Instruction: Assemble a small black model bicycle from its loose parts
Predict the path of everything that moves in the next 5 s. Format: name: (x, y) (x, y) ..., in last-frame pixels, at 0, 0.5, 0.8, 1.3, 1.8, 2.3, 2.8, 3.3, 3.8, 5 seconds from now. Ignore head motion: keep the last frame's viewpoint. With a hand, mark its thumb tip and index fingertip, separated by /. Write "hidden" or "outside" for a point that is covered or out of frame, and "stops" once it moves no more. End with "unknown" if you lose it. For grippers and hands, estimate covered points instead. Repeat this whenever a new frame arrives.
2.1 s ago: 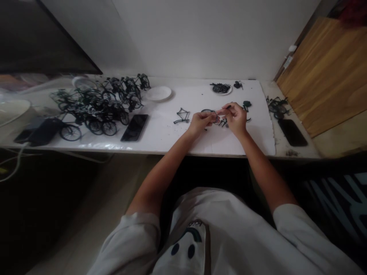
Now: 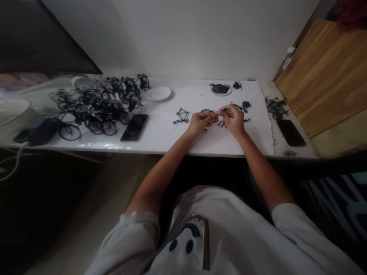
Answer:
small precision screwdriver: (226, 109) (226, 108) (226, 109) (226, 110) (231, 122) (229, 124) (227, 119) stops
right hand: (218, 112)/(220, 112) (219, 110)/(222, 110) (220, 110)/(222, 111) (221, 108)/(221, 109) (225, 129)/(224, 129) (226, 129)/(223, 130) (221, 124)/(220, 123) (221, 119)/(220, 118) stops

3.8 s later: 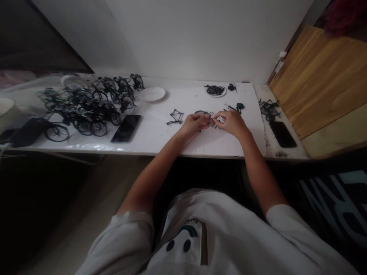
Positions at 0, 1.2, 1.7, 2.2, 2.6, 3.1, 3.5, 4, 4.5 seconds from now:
small precision screwdriver: (221, 119) (221, 118) (220, 118) (220, 117) (220, 116) (220, 116) (220, 115) (220, 115) (222, 112)
right hand: (215, 120)/(213, 119) (215, 119)/(214, 118) (213, 118)/(211, 117) (213, 118)/(212, 117) (211, 115)/(212, 115) (209, 115)/(211, 115) (209, 115)/(211, 115) (209, 114)/(212, 115) (220, 106)/(212, 107)

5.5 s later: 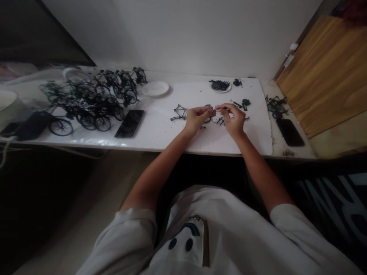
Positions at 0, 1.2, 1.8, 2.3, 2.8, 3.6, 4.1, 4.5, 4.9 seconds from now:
small black model bicycle handlebar assembly: (212, 111) (207, 110) (208, 108) (207, 110) (206, 110) (205, 113) (206, 103) (203, 97) (198, 97)
small precision screwdriver: (225, 110) (222, 112) (220, 111) (219, 112) (219, 114) (218, 116) (218, 112) (212, 99) (209, 104)
left hand: (213, 110)/(214, 110) (210, 108)/(208, 108) (211, 108)/(211, 108) (211, 110)/(208, 111) (211, 109)/(207, 111) (209, 111)/(207, 114) (212, 101)/(206, 107) (206, 97)/(203, 100) (202, 95)/(200, 100)
right hand: (220, 108)/(217, 108) (215, 110)/(213, 110) (216, 110)/(218, 113) (215, 111)/(218, 118) (214, 113)/(213, 116) (213, 106)/(215, 119) (213, 108)/(214, 114) (206, 89)/(210, 102) (206, 101)/(207, 107)

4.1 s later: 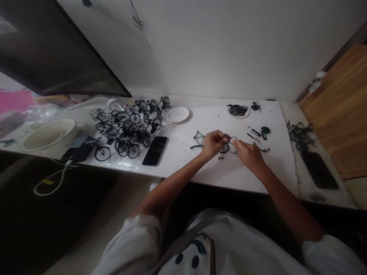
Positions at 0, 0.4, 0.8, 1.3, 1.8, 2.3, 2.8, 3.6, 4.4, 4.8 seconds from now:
small black model bicycle handlebar assembly: (227, 137) (222, 129) (218, 128) (219, 131) stops
small precision screwdriver: (238, 146) (233, 135) (228, 135) (229, 137) (227, 135) (229, 134) (228, 138) (230, 137) (234, 137) (232, 135)
left hand: (232, 138)/(226, 140) (225, 129)/(222, 131) (222, 127)/(219, 130) (221, 131)/(219, 133) (223, 130)/(217, 132) (224, 131)/(219, 132) (224, 132)/(218, 133) (224, 134)/(220, 135) (225, 135)/(221, 135) (225, 131)/(219, 132)
right hand: (233, 143)/(233, 146) (227, 127)/(229, 136) (225, 133)/(226, 137) (225, 129)/(225, 139) (224, 132)/(224, 140) (226, 132)/(225, 133) (224, 134)/(222, 140) (225, 137)/(226, 139) (229, 134)/(232, 136) (228, 134)/(228, 133)

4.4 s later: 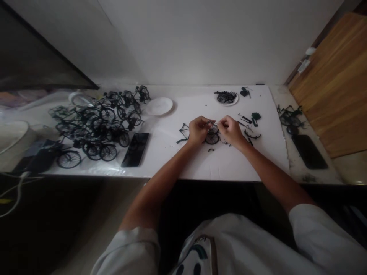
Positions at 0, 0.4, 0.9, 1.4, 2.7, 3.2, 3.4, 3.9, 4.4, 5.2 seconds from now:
right hand: (218, 123)/(221, 125) (216, 123)/(217, 122) (213, 123)/(214, 115) (209, 128)/(210, 115) (213, 121)/(212, 121) (213, 125)/(215, 128) (212, 126)/(212, 130) (212, 119)/(213, 130) (212, 126)/(211, 129) (211, 122)/(212, 129)

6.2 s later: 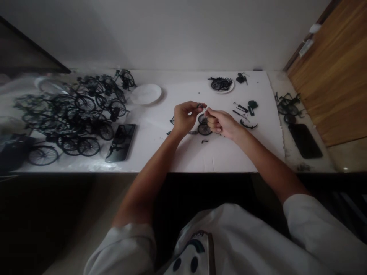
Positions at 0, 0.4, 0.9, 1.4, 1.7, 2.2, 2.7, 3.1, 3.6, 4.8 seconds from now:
small black model bicycle handlebar assembly: (202, 106) (197, 97) (212, 105) (210, 106) (211, 106) (210, 105) (211, 106) (206, 98) (205, 102) (205, 103)
small precision screwdriver: (213, 114) (222, 103) (222, 106) (220, 108) (221, 109) (221, 107) (221, 108) (222, 104) (222, 105) (220, 107)
left hand: (205, 107)/(201, 110) (200, 97)/(199, 99) (215, 104)/(215, 108) (213, 109)/(210, 111) (212, 108)/(212, 110) (211, 103)/(212, 109) (211, 107)/(213, 106) (210, 102)/(210, 98) (211, 106)/(207, 103) (205, 105)/(207, 104)
right hand: (205, 105)/(208, 115) (212, 102)/(211, 100) (211, 113)/(211, 96) (209, 115)/(207, 98) (209, 115)/(208, 98) (208, 115)/(209, 98) (207, 114)/(209, 96) (216, 103)/(215, 98) (215, 102)/(213, 102) (213, 104)/(211, 105)

